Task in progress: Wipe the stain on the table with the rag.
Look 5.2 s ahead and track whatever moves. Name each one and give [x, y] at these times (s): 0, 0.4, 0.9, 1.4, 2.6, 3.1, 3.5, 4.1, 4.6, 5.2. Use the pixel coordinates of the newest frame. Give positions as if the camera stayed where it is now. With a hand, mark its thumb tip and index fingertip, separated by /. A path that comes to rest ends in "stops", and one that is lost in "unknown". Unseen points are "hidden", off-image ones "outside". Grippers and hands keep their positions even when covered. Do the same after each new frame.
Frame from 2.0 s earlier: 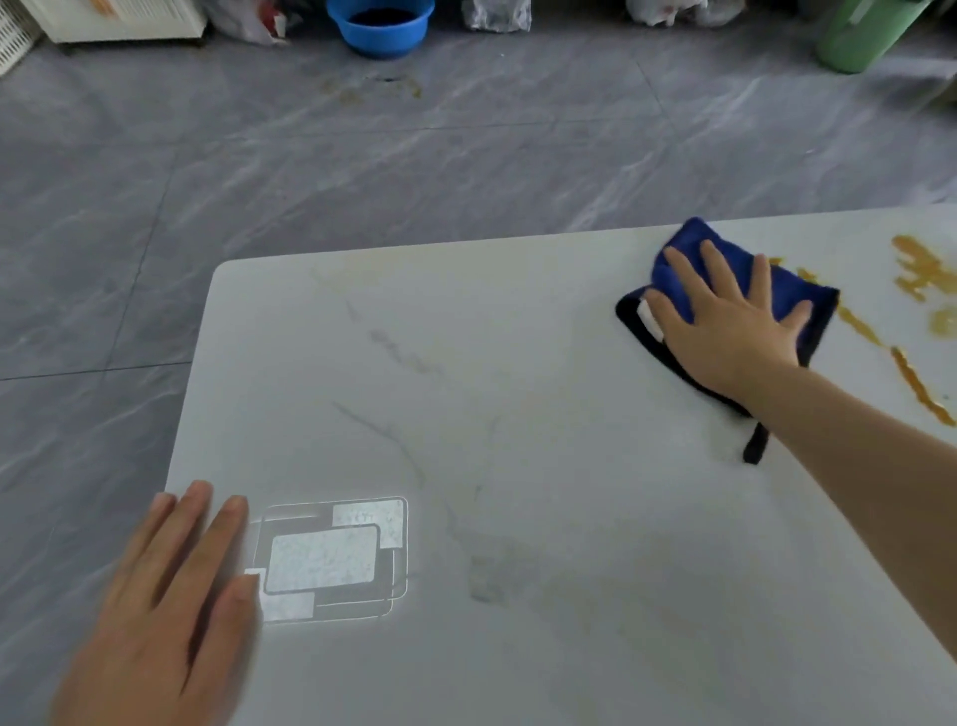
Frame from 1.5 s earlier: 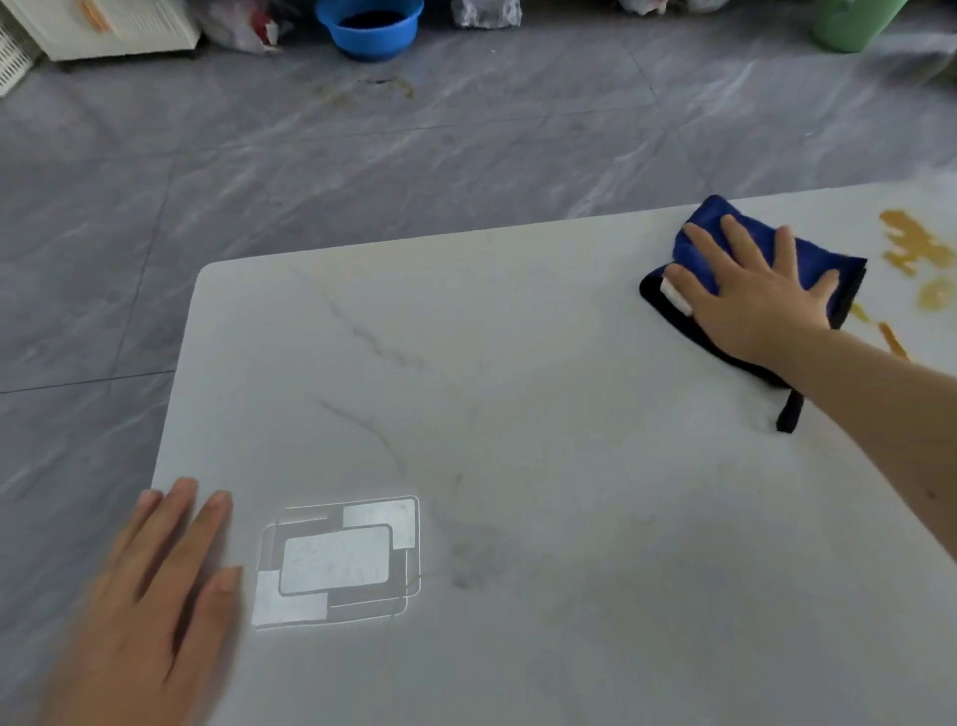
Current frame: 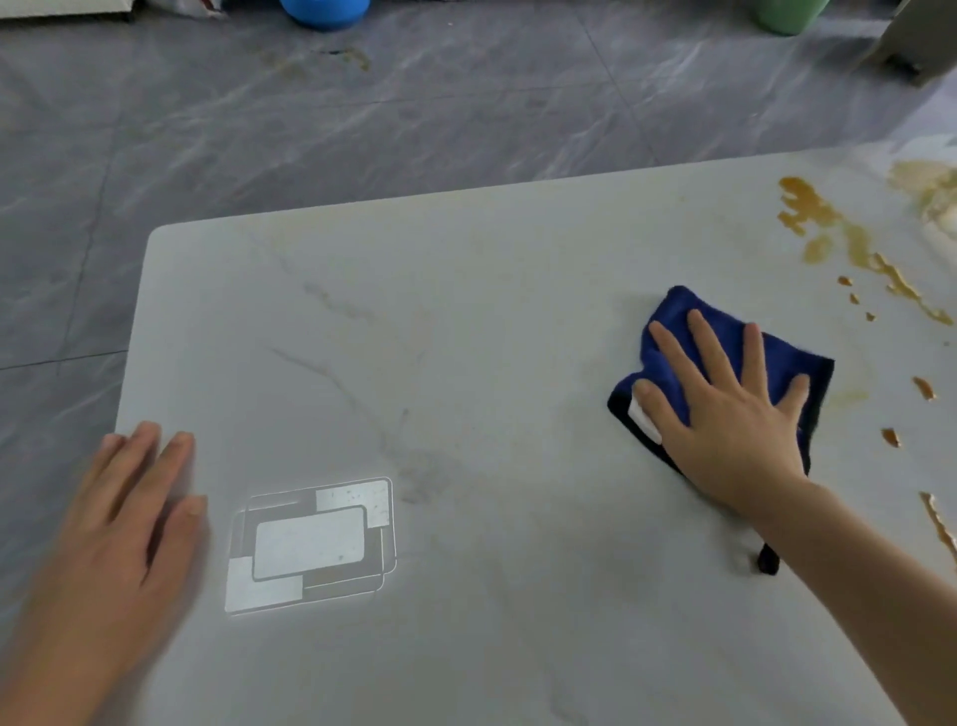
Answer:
blue rag with black trim: [722, 391] [670, 514] [669, 518] [668, 521] [738, 367] [816, 226] [756, 231] [836, 228] [913, 238] [917, 278]
left hand: [194, 494]/[183, 437] [191, 487]/[186, 436] [190, 494]/[183, 442] [505, 433]/[481, 374] [639, 344]/[589, 312] [639, 347]/[598, 308] [639, 345]/[596, 302] [673, 328]/[591, 305] [664, 332]/[595, 317] [656, 336]/[594, 319]
right hand: [641, 380]/[657, 320] [571, 534]/[580, 463] [591, 511]/[589, 472] [591, 516]/[587, 484] [677, 350]/[647, 314] [753, 204]/[763, 167] [699, 224]/[685, 177] [775, 214]/[761, 174] [839, 229]/[836, 187] [845, 286]/[833, 232]

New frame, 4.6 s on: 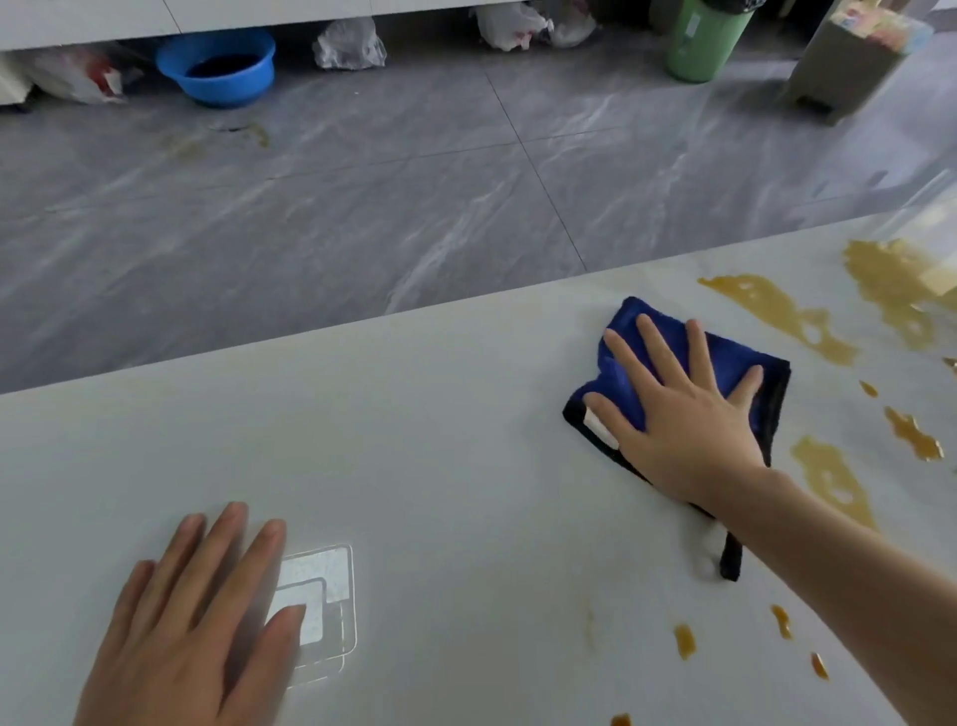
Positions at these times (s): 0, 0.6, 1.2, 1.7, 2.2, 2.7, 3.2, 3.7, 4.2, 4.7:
blue rag with black trim: [682, 403] [672, 470] [578, 584] [581, 616] [594, 611] [643, 613] [707, 589] [773, 710] outside outside
left hand: [298, 600]/[289, 530] [297, 601]/[288, 532] [282, 608]/[279, 520] [284, 615]/[275, 521] [279, 617]/[275, 519] [282, 613]/[275, 517] stops
right hand: [589, 397]/[610, 327] [581, 486]/[593, 394] [468, 624]/[490, 527] [463, 638]/[482, 522] [485, 613]/[509, 506] [534, 610]/[546, 509] [598, 579]/[604, 483] [649, 707]/[657, 577] outside/[684, 632] outside/[545, 631]

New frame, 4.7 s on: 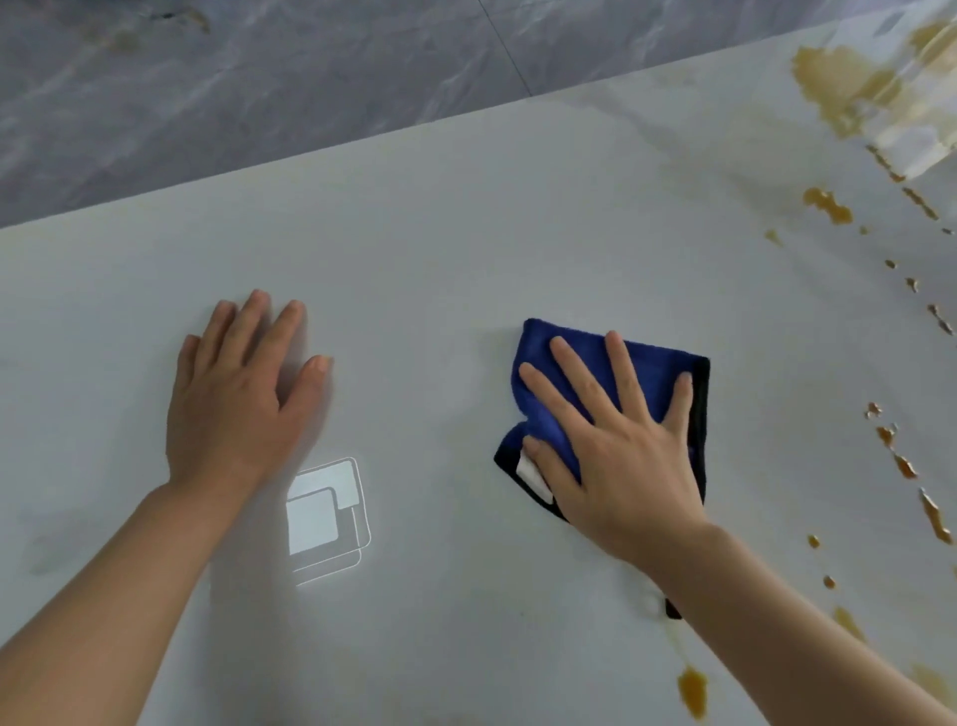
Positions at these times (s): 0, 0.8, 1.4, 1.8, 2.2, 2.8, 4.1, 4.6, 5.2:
blue rag with black trim: [607, 430] [589, 611] [816, 554] [799, 457] [769, 677] [726, 624] outside outside outside
left hand: [314, 361]/[291, 307] [316, 361]/[293, 307] [318, 363]/[294, 308] [317, 361]/[293, 306] [315, 362]/[292, 308] [315, 360]/[290, 304] outside/[387, 636] outside outside
right hand: [529, 434]/[527, 365] [490, 666]/[488, 562] [703, 544]/[696, 464] [709, 430]/[710, 362] [661, 688]/[640, 589] [635, 604]/[632, 527] outside/[520, 696] outside/[520, 693] outside

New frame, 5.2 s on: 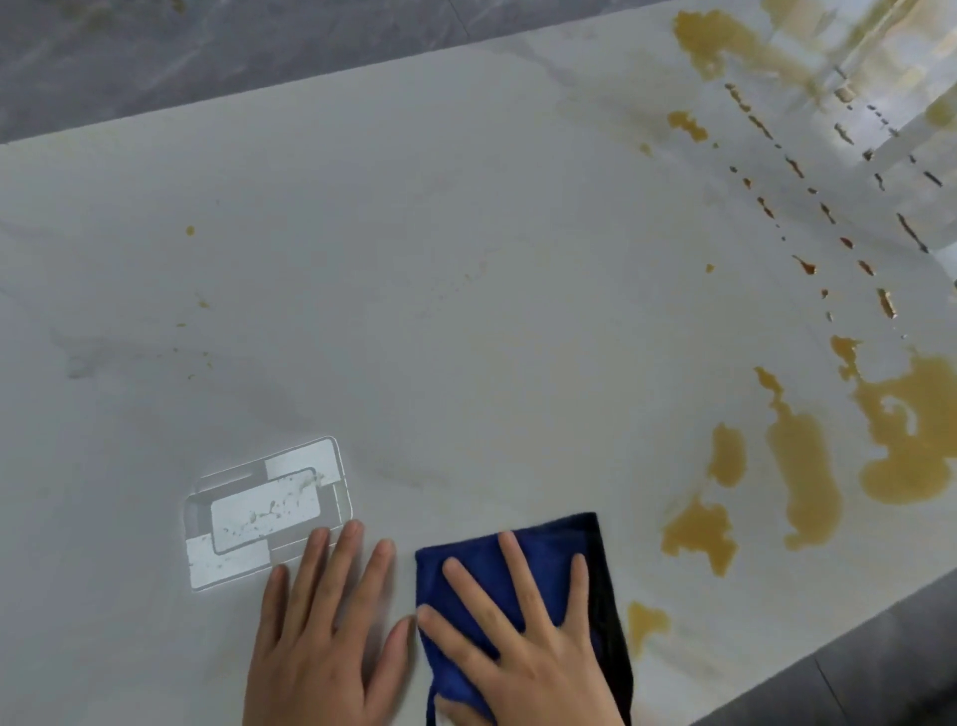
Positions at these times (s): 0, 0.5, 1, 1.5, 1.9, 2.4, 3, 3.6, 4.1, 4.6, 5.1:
blue rag with black trim: [523, 626] [649, 607] [615, 596] [618, 585] [625, 594] [687, 572] [715, 467] [759, 421] [782, 347] [827, 441] [830, 438]
left hand: [409, 608]/[386, 546] [413, 607]/[383, 541] [410, 608]/[381, 544] [411, 610]/[384, 546] [419, 605]/[379, 548] [427, 605]/[383, 542] [423, 609]/[404, 524] [419, 608]/[403, 523] [427, 606]/[407, 524] [433, 607]/[415, 518] [479, 595]/[458, 507]
right hand: [435, 700]/[424, 603] [556, 653]/[550, 560] [531, 642]/[528, 554] [542, 606]/[537, 526] [550, 623]/[537, 544] [606, 614]/[587, 534] [639, 486]/[622, 429] [682, 433]/[676, 370] [715, 325]/[719, 281] [758, 438]/[754, 378] [761, 436]/[751, 378]

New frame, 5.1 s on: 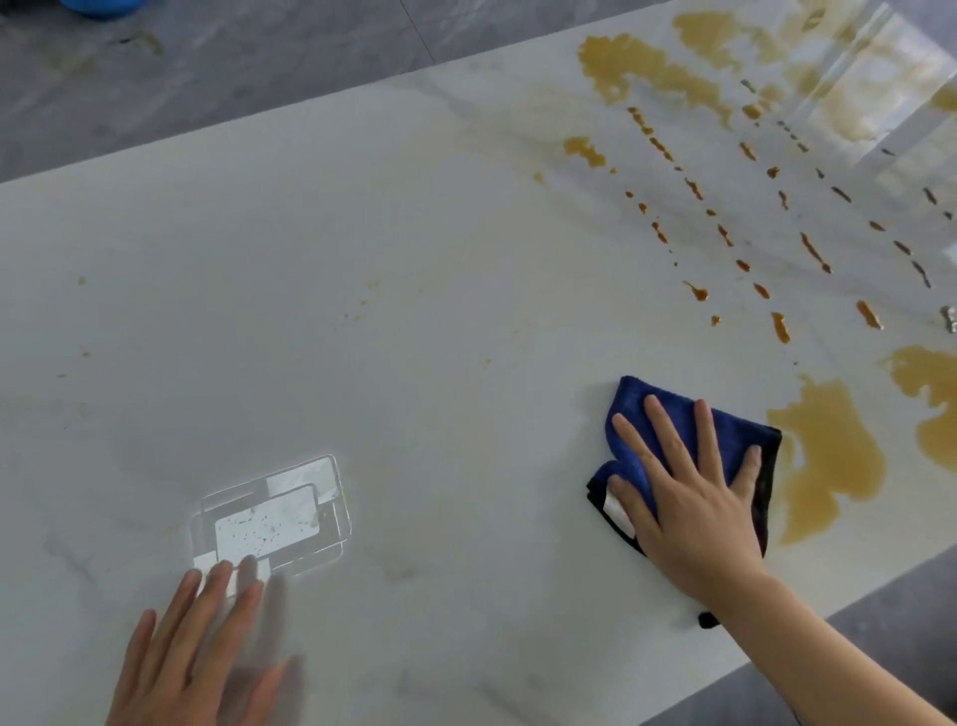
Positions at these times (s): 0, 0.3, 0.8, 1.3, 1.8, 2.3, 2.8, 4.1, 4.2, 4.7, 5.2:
blue rag with black trim: [688, 477] [692, 476] [747, 457] outside [778, 515] [841, 509] [920, 403] outside outside outside [756, 352]
left hand: [293, 652]/[291, 558] [524, 572]/[499, 505] [631, 488]/[591, 446] [644, 489]/[599, 447] [647, 483]/[603, 441] [639, 484]/[593, 449] [641, 484]/[601, 440] [674, 480]/[653, 413] [667, 479]/[645, 415] [668, 473]/[641, 409] [648, 476]/[603, 435]
right hand: [617, 476]/[623, 412] [619, 463]/[615, 427] [714, 444]/[678, 394] outside [733, 576]/[689, 514] [758, 560]/[735, 483] [825, 427]/[815, 366] outside/[946, 313] [937, 401]/[904, 356] [935, 324]/[926, 268] [713, 407]/[675, 351]

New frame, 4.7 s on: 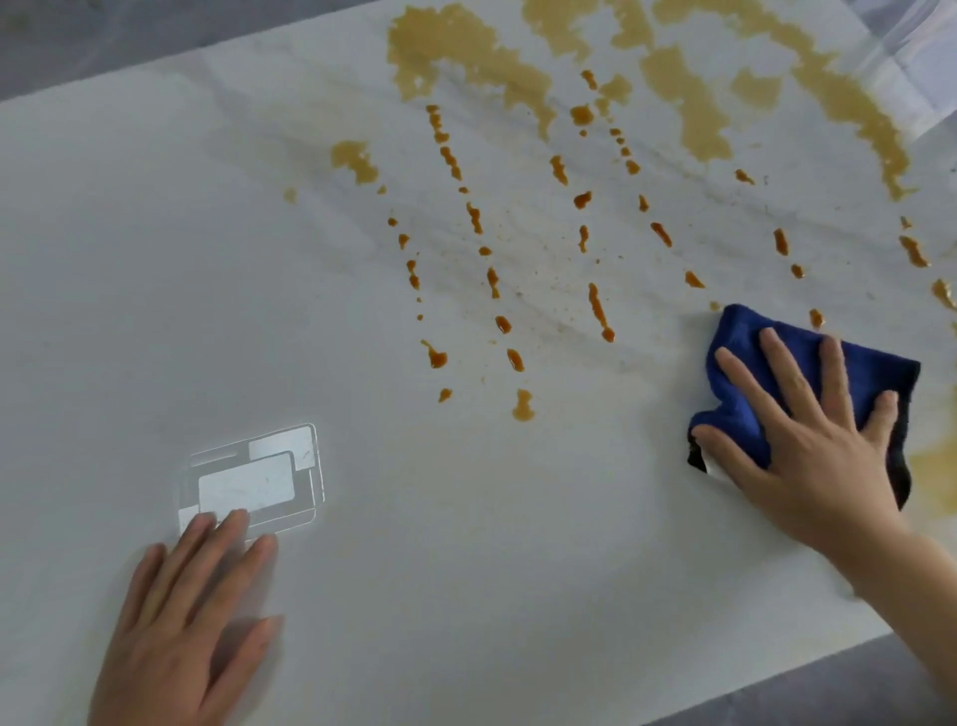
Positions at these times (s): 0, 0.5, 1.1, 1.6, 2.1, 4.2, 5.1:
blue rag with black trim: [806, 413] [483, 440] [463, 408] [528, 376] [607, 251] [745, 328] [402, 265]
left hand: [276, 605]/[285, 514] [267, 600]/[269, 530] [270, 601]/[268, 529] [266, 607]/[264, 532] [268, 597]/[266, 529] [270, 557]/[259, 498] [257, 220]/[234, 189]
right hand: [701, 429]/[721, 347] [398, 510]/[399, 426] [380, 472]/[378, 386] [440, 401]/[465, 321] [525, 254]/[551, 195] [712, 334]/[706, 298] [318, 295]/[315, 238]

